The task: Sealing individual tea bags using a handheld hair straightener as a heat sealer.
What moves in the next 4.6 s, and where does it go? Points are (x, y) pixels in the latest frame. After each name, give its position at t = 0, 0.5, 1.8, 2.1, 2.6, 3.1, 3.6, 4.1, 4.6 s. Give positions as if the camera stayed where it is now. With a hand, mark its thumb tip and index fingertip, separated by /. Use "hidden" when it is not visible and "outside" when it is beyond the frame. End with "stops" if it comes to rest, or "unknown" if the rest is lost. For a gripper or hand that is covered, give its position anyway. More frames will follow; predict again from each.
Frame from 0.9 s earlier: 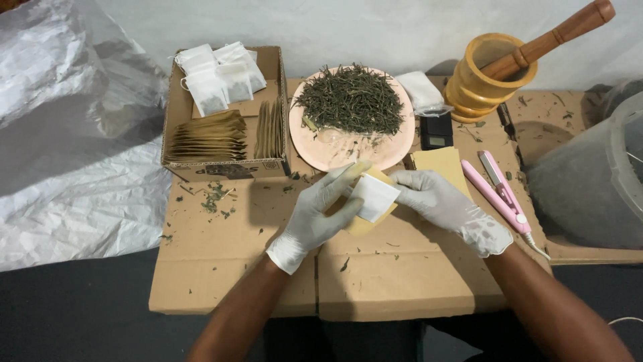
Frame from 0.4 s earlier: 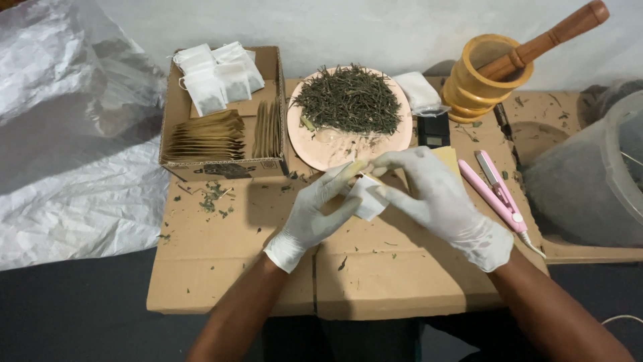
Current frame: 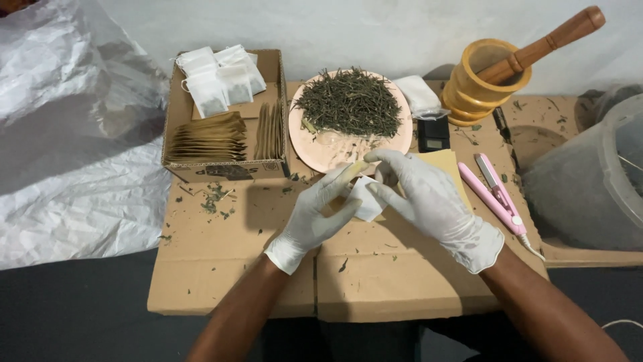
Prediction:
white tea bag: (367, 198) (374, 190) (371, 193) (375, 195) (369, 191) (418, 177) (382, 213) (393, 204) hidden
brown paper sachet: (366, 198) (365, 205) (361, 190) (360, 190) (360, 192) (352, 198) (363, 194) (367, 183) (354, 196)
left hand: (370, 201)/(367, 162) (362, 200)/(346, 154) (366, 206)/(361, 189) (363, 206)/(359, 190) (359, 200)/(356, 186) (325, 170)/(340, 171) (356, 196)/(351, 183) (359, 202)/(371, 164) (346, 189)/(342, 206)
right hand: (374, 189)/(369, 161) (391, 177)/(388, 168) (383, 190)/(369, 157) (374, 203)/(366, 179) (387, 190)/(383, 181) (427, 169)/(414, 161) (372, 197)/(372, 194) (376, 182)/(379, 189) (413, 165)/(419, 162)

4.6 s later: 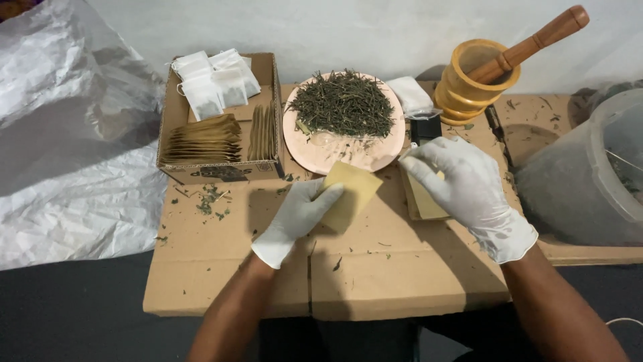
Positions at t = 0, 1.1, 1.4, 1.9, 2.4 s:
brown paper sachet: (349, 195) (361, 188) (366, 194) (372, 189) (367, 199)
left hand: (341, 188)/(337, 205) (366, 178)/(349, 186) (363, 176)/(352, 186) (382, 186)/(364, 186) (386, 227)/(388, 166)
right hand: (405, 163)/(411, 160) (365, 194)/(376, 195) (371, 191)/(377, 202) (374, 209)/(374, 193) (379, 203)/(378, 205)

